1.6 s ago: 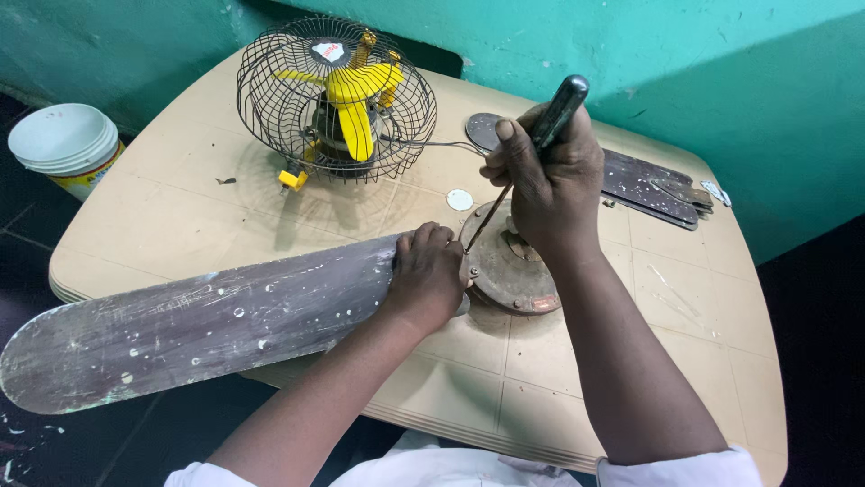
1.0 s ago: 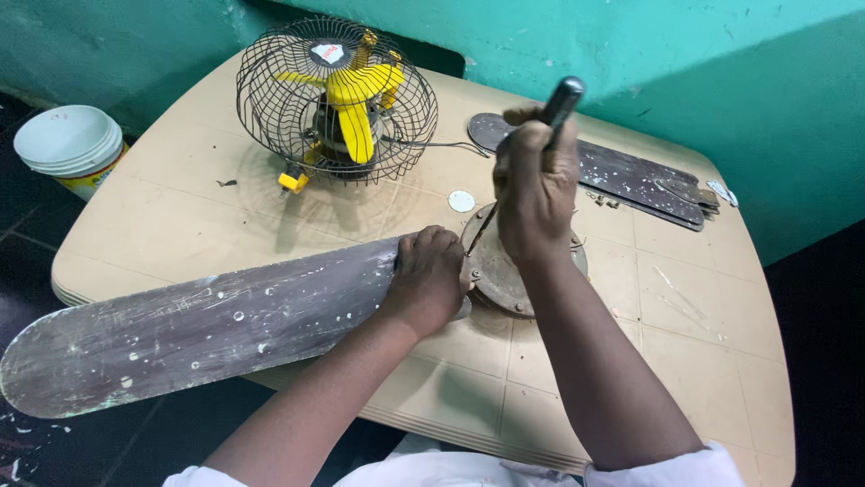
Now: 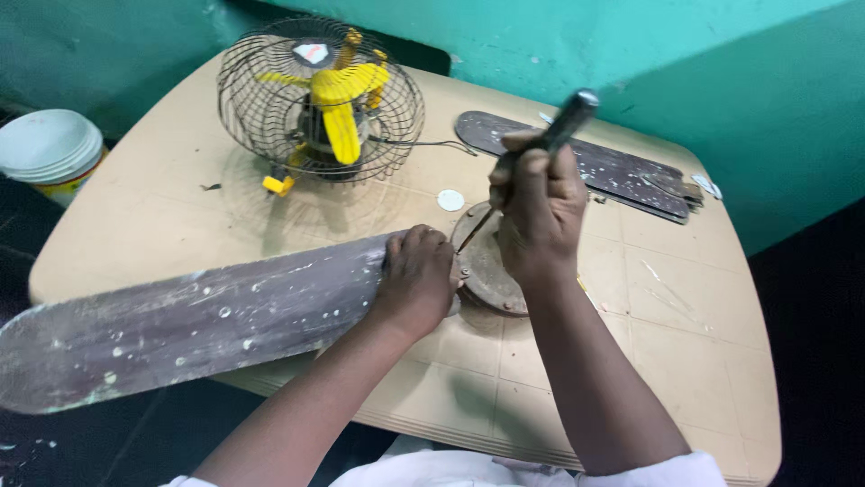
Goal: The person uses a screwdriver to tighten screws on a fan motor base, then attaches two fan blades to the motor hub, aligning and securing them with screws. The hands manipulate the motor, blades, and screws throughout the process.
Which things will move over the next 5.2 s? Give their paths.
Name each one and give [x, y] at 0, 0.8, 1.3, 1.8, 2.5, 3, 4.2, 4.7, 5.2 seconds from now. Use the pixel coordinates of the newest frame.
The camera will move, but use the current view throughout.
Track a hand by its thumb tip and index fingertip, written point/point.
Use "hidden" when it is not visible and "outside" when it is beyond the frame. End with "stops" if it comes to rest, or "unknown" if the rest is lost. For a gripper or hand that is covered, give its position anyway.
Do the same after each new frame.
long black-handled screwdriver: [527, 170] [684, 303] [679, 301] [672, 289] stops
paint-streaked dark fan blade: [200, 322] [220, 251] [244, 253] stops
white-speckled dark fan blade: [588, 165] [588, 165] [588, 165] [588, 165] [578, 151] [579, 151] [571, 149] [572, 140] [578, 147]
left hand: [457, 279]/[450, 255] [444, 270]/[444, 245] [500, 254]/[495, 223] [512, 251]/[498, 218] [510, 251]/[498, 218] [511, 250]/[498, 219] [490, 247]/[496, 218] stops
right hand: [546, 147]/[521, 137] [647, 275]/[652, 263] [641, 284]/[641, 255] [627, 222]/[631, 209] [616, 201]/[655, 175] [638, 199]/[678, 189] [676, 204]/[711, 189] [679, 185]/[684, 184] [668, 208]/[672, 205]

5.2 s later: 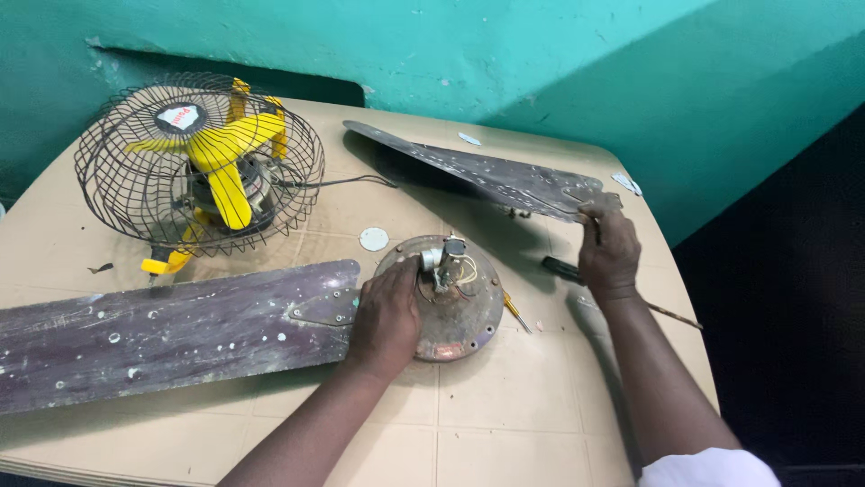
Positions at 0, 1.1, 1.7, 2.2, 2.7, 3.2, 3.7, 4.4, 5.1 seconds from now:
paint-streaked dark fan blade: [122, 346] [122, 346] [122, 346] [122, 346] [122, 346] [122, 346] [155, 338] [149, 352] [293, 434]
white-speckled dark fan blade: [473, 173] [571, 295] [584, 342] [606, 335] [701, 413] [690, 396] [692, 394] [687, 396] [699, 375]
left hand: [410, 287]/[411, 258] [577, 345]/[591, 321] [597, 396]/[607, 373] [556, 388]/[566, 371] [553, 392]/[555, 403] [483, 280]/[472, 228] [472, 273]/[448, 221] [427, 256]/[435, 236] [406, 242]/[396, 247]
right hand: [584, 214]/[587, 211] [761, 463]/[790, 455] [669, 402]/[656, 349] [741, 351]/[708, 327] [808, 441]/[836, 450] [803, 444]/[835, 461] [800, 438]/[827, 451] [790, 434]/[812, 445] [799, 422]/[820, 434]

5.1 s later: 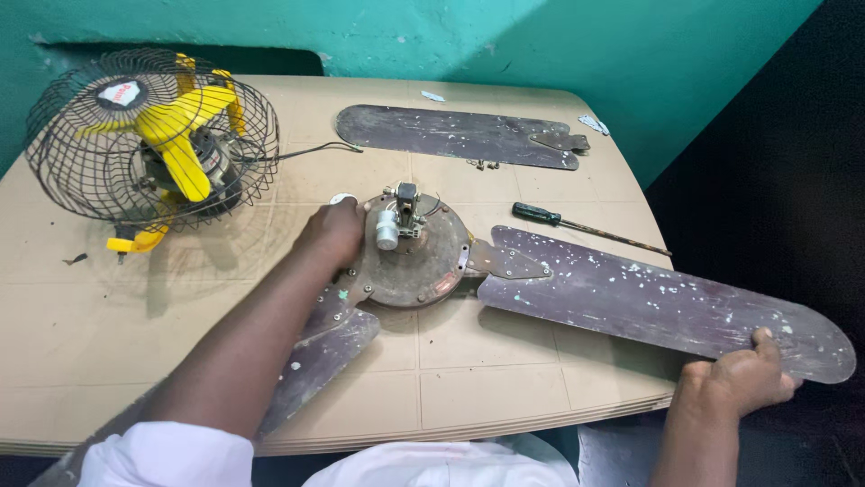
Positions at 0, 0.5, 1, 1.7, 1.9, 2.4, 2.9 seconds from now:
paint-streaked dark fan blade: [264, 403] [243, 414] [261, 356] stops
white-speckled dark fan blade: [658, 300] [656, 297] [641, 294] [642, 257] [633, 241] [618, 253] [617, 248]
left hand: [364, 208]/[357, 214] [349, 235]/[342, 228] [521, 321]/[535, 276] [516, 256]/[499, 254] [517, 252]/[490, 248] [503, 250]/[474, 259] [501, 264]/[480, 259]
right hand: [756, 334]/[777, 342] [755, 319]/[794, 336] [739, 321]/[768, 333] [696, 258]/[692, 238] [659, 251]/[655, 238] [674, 250]/[650, 236] [681, 242]/[661, 225]

